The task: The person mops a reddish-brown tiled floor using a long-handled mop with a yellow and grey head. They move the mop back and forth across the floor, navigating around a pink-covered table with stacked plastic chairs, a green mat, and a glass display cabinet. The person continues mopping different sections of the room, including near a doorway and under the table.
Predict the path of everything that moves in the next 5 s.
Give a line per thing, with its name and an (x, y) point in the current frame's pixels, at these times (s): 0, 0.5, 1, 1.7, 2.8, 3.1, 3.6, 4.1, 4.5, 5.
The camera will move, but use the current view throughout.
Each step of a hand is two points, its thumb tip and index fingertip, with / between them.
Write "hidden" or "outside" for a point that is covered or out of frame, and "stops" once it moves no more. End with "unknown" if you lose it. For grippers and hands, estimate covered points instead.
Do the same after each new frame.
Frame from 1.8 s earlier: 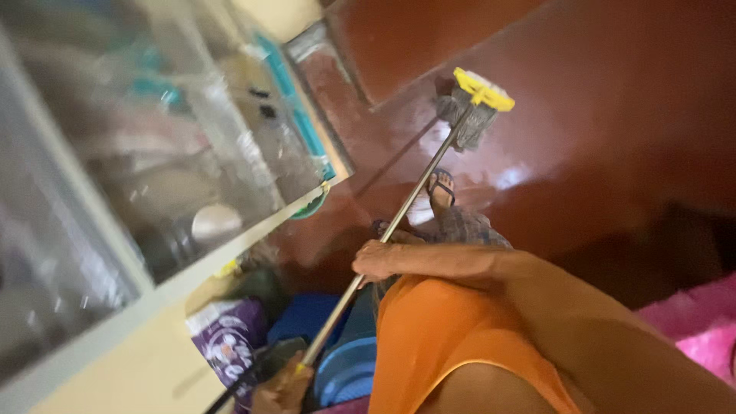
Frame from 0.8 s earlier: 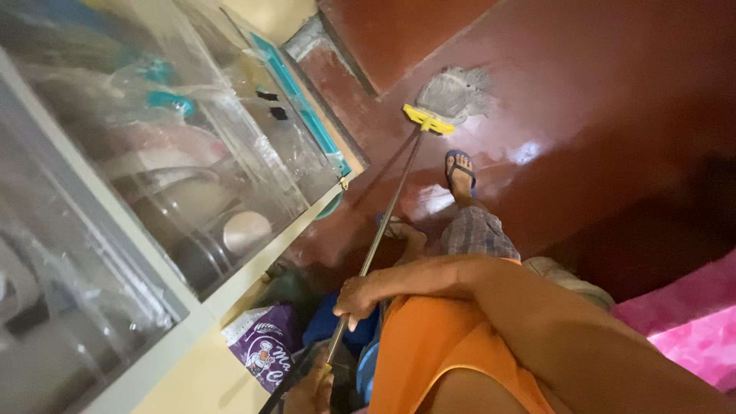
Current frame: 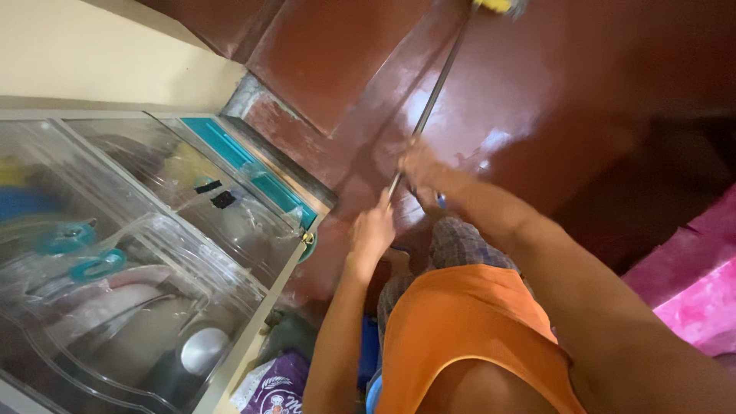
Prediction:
long-handled mop with yellow and grey head: (432, 99) (417, 125) (350, 251) (421, 124) (377, 257) (400, 209) (486, 113) (428, 208) (384, 261) (475, 161)
left hand: (390, 211)/(385, 190) (370, 255)/(367, 233) outside (365, 255)/(363, 236) outside/(317, 407) (329, 355)/(328, 331) (436, 222)/(431, 198) (364, 336)/(366, 312) outside/(307, 402) (394, 282)/(395, 263)
right hand: (409, 174)/(404, 165) (394, 197)/(397, 194) (339, 382)/(338, 358) (386, 208)/(377, 202) (342, 397)/(341, 377) (346, 318)/(345, 303) (444, 188)/(444, 181) (387, 287)/(389, 282) (333, 385)/(336, 364) (403, 248)/(405, 240)

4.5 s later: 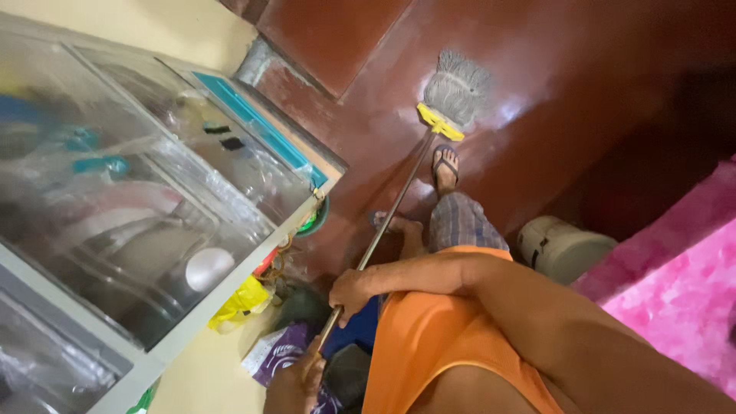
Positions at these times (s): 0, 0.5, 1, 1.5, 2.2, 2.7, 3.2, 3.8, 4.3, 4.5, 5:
long-handled mop with yellow and grey head: (396, 205) (490, 92) (521, 80) (420, 202) (553, 95) (644, 16) (540, 17) outside outside outside outside
left hand: (321, 363)/(318, 340) (406, 213)/(406, 196) (451, 187)/(452, 165) (325, 349)/(328, 322) (450, 202)/(449, 184) (532, 103)/(541, 79) (372, 24)/(397, 10) outside (685, 14)/(693, 15) outside outside
right hand: (344, 328)/(347, 310) (415, 193)/(417, 185) (468, 160)/(464, 143) (353, 312)/(358, 297) (460, 176)/(453, 173) (526, 101)/(528, 89) (406, 54)/(411, 51) (615, 26)/(626, 14) (671, 61)/(673, 54) (610, 34)/(610, 33) outside

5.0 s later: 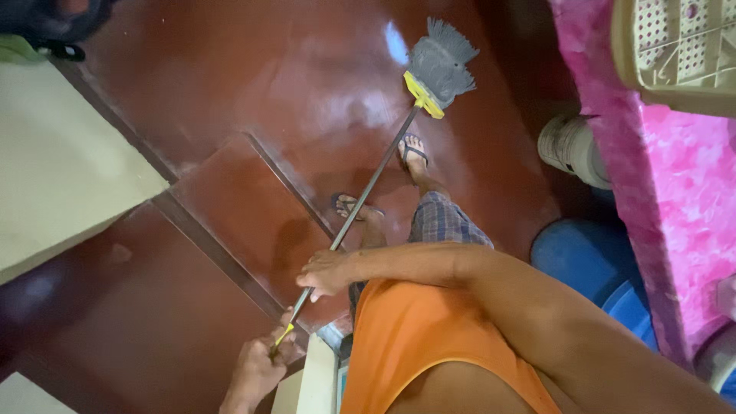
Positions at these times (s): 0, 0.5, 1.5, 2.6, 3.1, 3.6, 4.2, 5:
long-handled mop with yellow and grey head: (371, 184) (467, 94) (392, 146) (415, 48) (407, 165) (411, 247) (375, 146) (474, 323)
left hand: (286, 346)/(295, 322) (404, 195)/(408, 167) (351, 311)/(342, 287) (432, 160)/(416, 139) (458, 317)/(439, 302) (506, 400)/(485, 383) (456, 238)/(436, 229) outside
right hand: (315, 301)/(312, 283) (408, 170)/(414, 167) (358, 246)/(356, 246) (427, 114)/(422, 112) (440, 259)/(436, 257) (475, 330)/(469, 324) (431, 171)/(424, 169) (561, 346)/(556, 340)

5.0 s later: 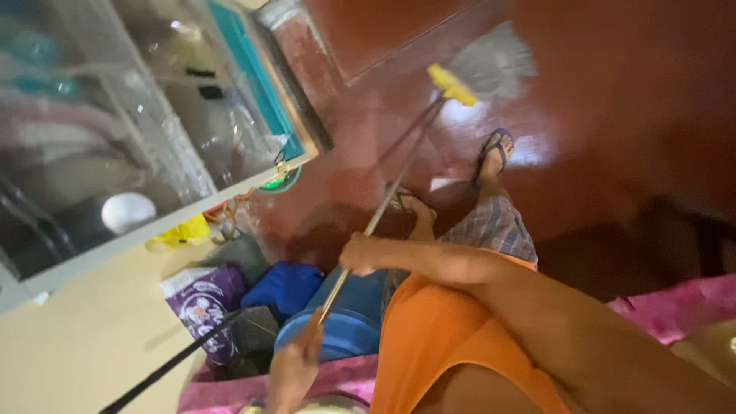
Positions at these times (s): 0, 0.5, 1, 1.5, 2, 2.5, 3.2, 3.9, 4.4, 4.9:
long-handled mop with yellow and grey head: (398, 182) (340, 188) (458, 100) (500, 86) (344, 210) (382, 178) (673, 12) (631, 18) (612, 15) outside
left hand: (318, 334)/(317, 311) (275, 359)/(269, 336) (367, 236)/(367, 213) (421, 212)/(419, 190) (280, 372)/(276, 348) (252, 333)/(261, 299) (556, 117)/(552, 103) (484, 160)/(488, 134) (451, 141)/(453, 124) (620, 37)/(621, 22)
right hand: (356, 271)/(360, 267) (305, 294)/(307, 281) (404, 183)/(388, 178) (451, 165)/(456, 163) (319, 298)/(317, 282) (327, 253)/(331, 244) (574, 101)/(574, 78) (496, 134)/(491, 126) (477, 117)/(473, 111) (623, 24)/(631, 17)

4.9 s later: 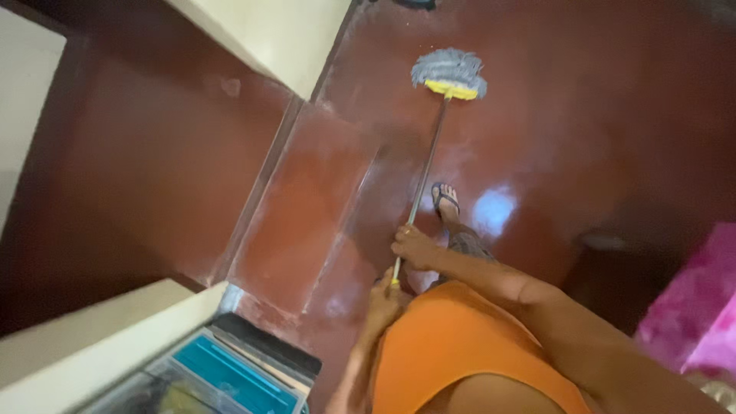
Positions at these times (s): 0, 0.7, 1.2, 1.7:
long-handled mop with yellow and grey head: (428, 161) (458, 84) (442, 200) (450, 162)
left hand: (397, 283)/(395, 267) (443, 193)/(437, 180) (463, 376)/(448, 361) (511, 322)/(491, 308)
right hand: (401, 259)/(401, 253) (443, 170)/(445, 170) (466, 323)/(465, 316) (485, 268)/(486, 264)

